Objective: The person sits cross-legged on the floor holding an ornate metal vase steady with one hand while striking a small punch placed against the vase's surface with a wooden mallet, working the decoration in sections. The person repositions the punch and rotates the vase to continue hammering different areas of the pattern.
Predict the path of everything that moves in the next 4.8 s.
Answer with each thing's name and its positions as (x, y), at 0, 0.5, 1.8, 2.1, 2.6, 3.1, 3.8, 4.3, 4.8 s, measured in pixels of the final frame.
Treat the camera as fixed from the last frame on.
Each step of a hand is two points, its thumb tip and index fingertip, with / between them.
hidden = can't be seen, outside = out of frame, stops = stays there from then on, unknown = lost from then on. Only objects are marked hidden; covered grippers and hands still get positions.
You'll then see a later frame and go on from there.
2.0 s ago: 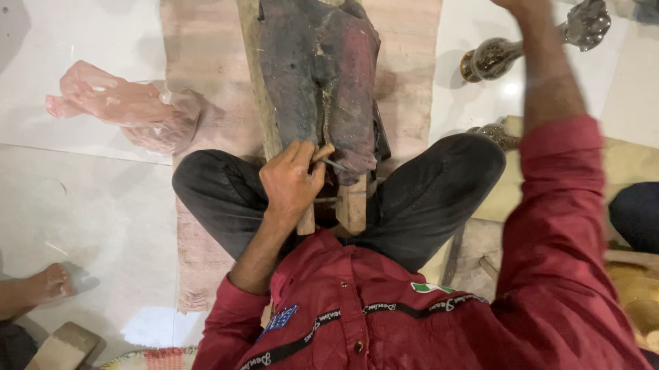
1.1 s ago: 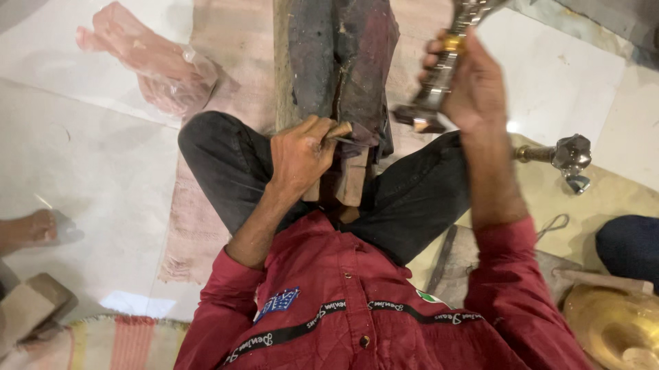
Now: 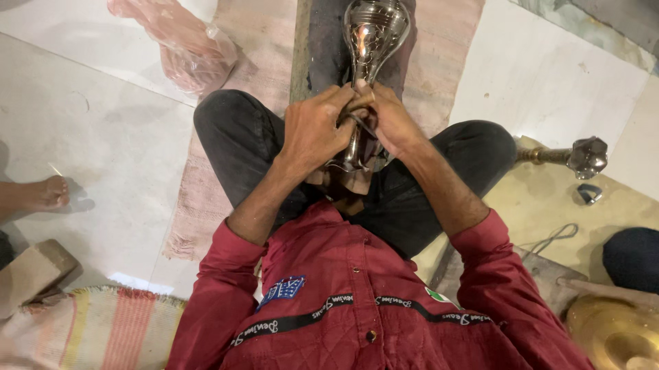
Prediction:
ornate dark metal vase with gold band: (364, 74) (362, 92) (358, 97) (358, 97) (354, 95) (350, 94) stops
small wooden-handled punch: (357, 103) (342, 115) (316, 28) (341, 22) (384, 19) stops
flat wooden mallet stick: hidden hidden hidden (438, 71) (459, 59) (500, 41) (495, 34) (511, 45) (473, 27)
gray cord loop: (362, 124) (362, 134) (347, 130) stops
left hand: (349, 116)/(353, 92) (353, 131)/(340, 116) (333, 55)/(327, 29) (354, 49)/(349, 28) (383, 40)/(389, 8) (383, 42)/outside (380, 40)/outside (376, 38)/outside (381, 38)/outside
right hand: (355, 72)/(342, 85) (377, 124)/(377, 104) (392, 122)/(399, 112) (434, 74)/(436, 82) (465, 116)/(498, 72) (499, 77)/(531, 23) (495, 59)/(498, 17) (501, 54)/(507, 26) (498, 49)/(494, 25)

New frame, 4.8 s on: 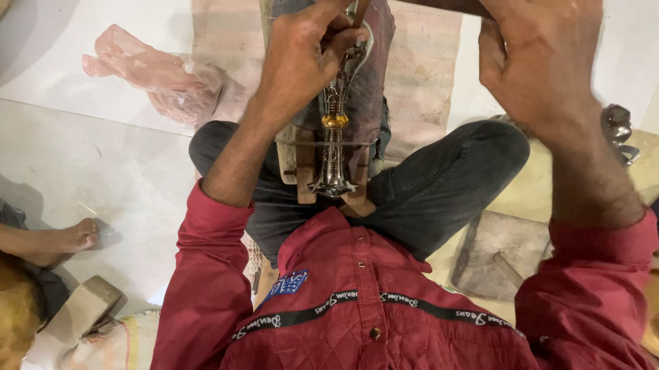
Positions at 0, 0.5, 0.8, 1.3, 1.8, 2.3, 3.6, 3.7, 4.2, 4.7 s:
ornate dark metal vase with gold band: (336, 100) (336, 100) (337, 99) (340, 98) (342, 97) (345, 98) (351, 97) stops
flat wooden mallet stick: (453, 5) (488, 6) (507, 16) (432, 17) (494, 9) outside outside outside outside (542, 5)
left hand: (360, 33)/outside (358, 28)/outside (360, 32)/(364, 1) (357, 32)/(351, 5) (363, 29)/(359, 4) (368, 27)/(360, 21) (361, 31)/(347, 28) (360, 33)/(352, 23) (360, 35)/(351, 25) (355, 41)/(366, 9)
right hand: (486, 24)/(475, 0) (492, 23)/(478, 7) (489, 23)/outside (493, 38)/(460, 2) (500, 25)/outside (514, 33)/outside outside outside (555, 16)/outside (573, 33)/(540, 11)

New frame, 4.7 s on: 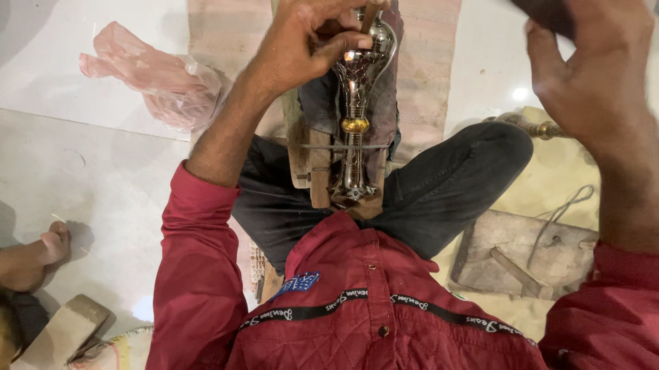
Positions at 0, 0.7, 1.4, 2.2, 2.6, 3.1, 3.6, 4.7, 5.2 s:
small wooden-handled punch: (369, 18) (367, 24) (369, 24) (365, 32) (359, 41) (342, 22) (378, 48) (405, 55) (412, 58)
flat wooden mallet stick: (544, 12) (485, 10) (539, 12) (532, 17) (476, 18) (453, 54) (446, 50) (496, 60) (546, 58)
left hand: (359, 44)/(372, 12) (363, 44)/(375, 11) (358, 46)/(372, 18) (356, 49)/(370, 27) (359, 53)/(364, 39) (347, 41)/(352, 19) (371, 61)/(380, 40) (391, 66)/(424, 41) (394, 68)/(426, 45)
right hand: (572, 40)/(544, 18) (578, 41)/(539, 3) (573, 47)/(532, 11) (558, 64)/(563, 6) (557, 68)/(543, 20) (490, 95)/(489, 44) (476, 94)/(475, 51) (491, 96)/(525, 55) (484, 100)/(536, 57)

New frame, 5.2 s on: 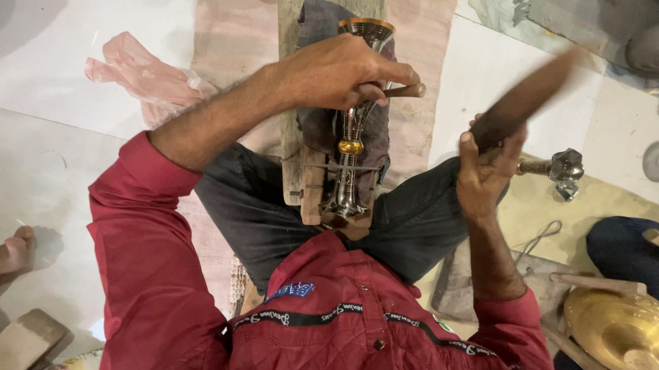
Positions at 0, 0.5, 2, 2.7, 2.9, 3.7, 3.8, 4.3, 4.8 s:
small wooden-handled punch: (403, 91) (406, 96) (410, 107) (353, 82) (349, 85) hidden hidden hidden hidden
flat wooden mallet stick: (520, 103) (548, 104) (496, 152) (440, 94) (447, 77) (415, 55) (407, 46) (409, 63) (402, 59)
left hand: (386, 99)/(416, 81) (387, 106)/(421, 86) (385, 101)/(430, 99) (359, 95)/(361, 64) (356, 98)/(354, 71) (356, 96)/(350, 79) (356, 95)/(350, 74) (357, 95)/(357, 81) (360, 93)/(361, 79)
right hand: (465, 135)/(511, 100) (471, 139)/(508, 112) (465, 163)/(509, 145) (465, 132)/(465, 90) (490, 109)/(476, 73) (514, 79)/(463, 54) (512, 78)/(462, 57) (495, 72)/(446, 50) (461, 68)/(426, 35)

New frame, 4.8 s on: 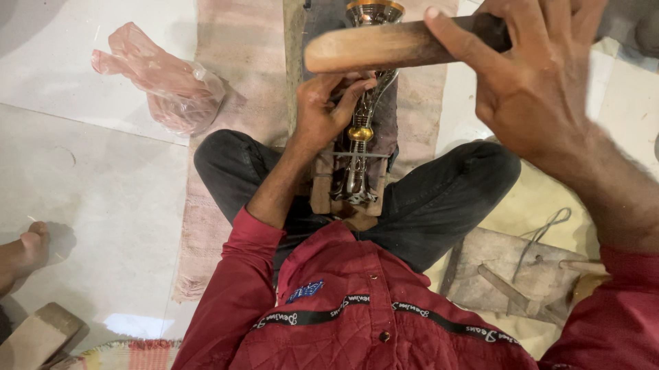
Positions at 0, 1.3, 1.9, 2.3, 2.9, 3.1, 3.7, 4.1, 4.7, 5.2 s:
small wooden-handled punch: hidden (371, 63) (376, 61) (378, 61) (356, 64) (354, 63) (357, 66) (358, 63) (362, 65) (364, 66)
flat wooden mallet stick: (410, 44) (451, 24) (480, 32) (419, 25) (415, 47) (440, 19) (389, 32) (398, 17) (416, 23) (447, 27)
left hand: (366, 82)/(367, 68) (370, 83)/(375, 44) (369, 85)/(375, 44) (368, 83)/(376, 45) (364, 83)/(358, 42) (361, 83)/(352, 44) (363, 80)/(363, 72) (362, 85)/(364, 45) (358, 86)/(364, 52) (360, 87)/(369, 53)
right hand: (471, 51)/(435, 17) (465, 58)/outside (468, 64)/(470, 9) (467, 66)/(471, 20) (479, 70)/(445, 31) (473, 60)/(453, 8) (458, 50)/(430, 9) (454, 58)/(424, 9) (451, 58)/(439, 3) (454, 61)/(430, 14)

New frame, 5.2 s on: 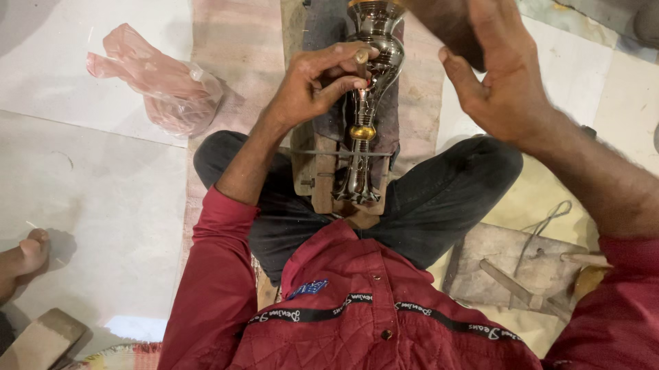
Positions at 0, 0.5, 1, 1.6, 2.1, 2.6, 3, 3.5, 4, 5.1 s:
flat wooden mallet stick: (448, 23) (395, 24) (415, 39) (423, 15) (402, 21) (404, 21) (417, 11) (397, 24) stops
left hand: (359, 85)/(368, 50) (360, 85)/(372, 57) (357, 81)/(358, 47) (365, 83)/(360, 41) (363, 79)/(362, 46) (365, 80)/(365, 59) (366, 81)/(367, 39) (367, 81)/(363, 78) (371, 80)/(378, 61) (371, 85)/(379, 53)
right hand: (455, 57)/(430, 10) (464, 59)/(425, 27) (471, 83)/(455, 35) (481, 59)/(460, 8) (468, 41)/(447, 7) (469, 45)/(449, 4) (466, 50)/(446, 10) (464, 49)/(447, 2) (460, 56)/(443, 1) (464, 61)/(446, 17)

